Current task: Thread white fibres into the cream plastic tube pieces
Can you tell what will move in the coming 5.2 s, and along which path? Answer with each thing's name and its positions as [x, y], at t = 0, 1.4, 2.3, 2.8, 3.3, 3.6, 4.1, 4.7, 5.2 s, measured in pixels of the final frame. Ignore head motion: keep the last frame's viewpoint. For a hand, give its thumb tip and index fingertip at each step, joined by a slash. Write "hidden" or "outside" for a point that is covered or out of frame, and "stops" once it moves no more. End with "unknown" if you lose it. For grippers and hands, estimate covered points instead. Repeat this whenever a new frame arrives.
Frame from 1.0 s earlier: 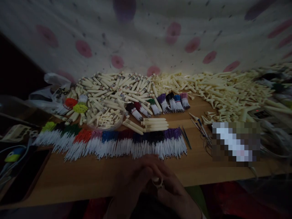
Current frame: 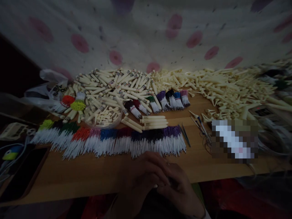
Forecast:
cream plastic tube with dark slots: hidden [155, 168] [161, 174] [168, 174] [154, 181] [151, 171] [163, 174] [162, 176] [159, 175]
cream plastic cap with stem: hidden [152, 160] [165, 165] [172, 168] [148, 161] [143, 158] [128, 166] [128, 164] [128, 162]
left hand: [159, 171]/[170, 184] [152, 149]/[151, 156] [161, 162]/[159, 168] [171, 178]/[173, 165] [147, 154]/[155, 161] [141, 150]/[148, 153] [138, 156]/[140, 157] [157, 198]/[160, 180] [161, 189]/[159, 179]
right hand: [156, 187]/[148, 183] [150, 171]/[143, 172] [161, 161]/[148, 168] [174, 156]/[167, 182] [149, 173]/[134, 177] [146, 176]/[138, 163] [153, 171]/[151, 173] [154, 173]/[149, 175] [155, 174]/[146, 166]

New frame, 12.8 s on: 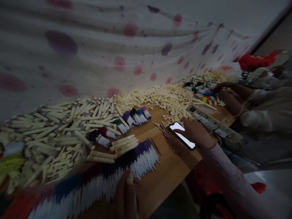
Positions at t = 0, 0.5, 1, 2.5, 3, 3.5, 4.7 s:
cream plastic tube with dark slots: [133, 193] [135, 182] [135, 183] [139, 205] [154, 210] [155, 207] [160, 208]
cream plastic cap with stem: [130, 180] [134, 178] [134, 179] [140, 182] hidden hidden hidden
left hand: [131, 182]/[131, 171] [134, 181]/[134, 171] [134, 183]/[135, 173] [141, 187]/[147, 201] [159, 216]/[157, 210] [160, 212]/[154, 197] [164, 213]/[160, 210]
right hand: [174, 129]/[179, 125] [180, 134]/[182, 123] [179, 138]/[182, 126] [142, 164]/[131, 181] [147, 155]/[130, 180] [144, 159]/[131, 181] [151, 157]/[146, 181]

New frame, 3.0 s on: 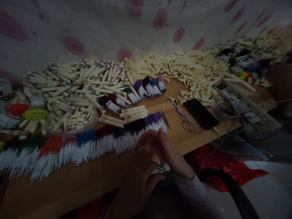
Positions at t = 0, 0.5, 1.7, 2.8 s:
cream plastic tube with dark slots: [159, 170] [159, 168] [165, 170] [157, 158]
left hand: [161, 174]/[159, 169] [163, 172]/[158, 160] [167, 173]/[162, 170] [154, 160]/[155, 149]
right hand: [159, 125]/[139, 144] [156, 128]/[140, 145] [164, 128]/[154, 148] [159, 142]/[146, 159]

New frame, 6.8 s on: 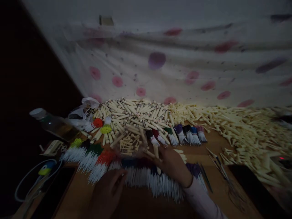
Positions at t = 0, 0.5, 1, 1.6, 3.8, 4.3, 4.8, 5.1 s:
cream plastic tube with dark slots: [153, 157] [223, 179] [208, 180] [203, 173] [207, 193] [209, 201] [202, 194] [199, 191]
left hand: [125, 176]/[126, 175] [176, 188]/[179, 192] [168, 182]/[166, 185] [164, 181]/[163, 182] [189, 188]/[194, 190] unknown
right hand: [155, 157]/[155, 153] [213, 175]/[213, 182] [210, 185]/[205, 184] [203, 176]/[202, 181] [194, 190]/[189, 183] [195, 192]/[188, 182] [197, 192]/[185, 178] [196, 190]/[185, 172]

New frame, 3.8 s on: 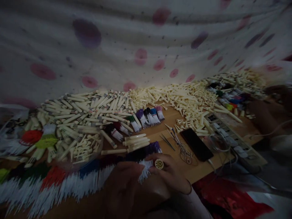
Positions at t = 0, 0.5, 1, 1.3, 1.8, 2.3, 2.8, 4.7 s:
cream plastic tube with dark slots: [159, 164] [158, 172] [154, 168] [150, 167] [152, 163] [177, 157] [175, 161] hidden
right hand: [146, 168]/[144, 163] [147, 170]/[140, 164] [147, 170]/[139, 161] [146, 169]/[138, 156] [147, 168]/[140, 156] [167, 154]/[168, 164] [166, 156]/[172, 168] unknown

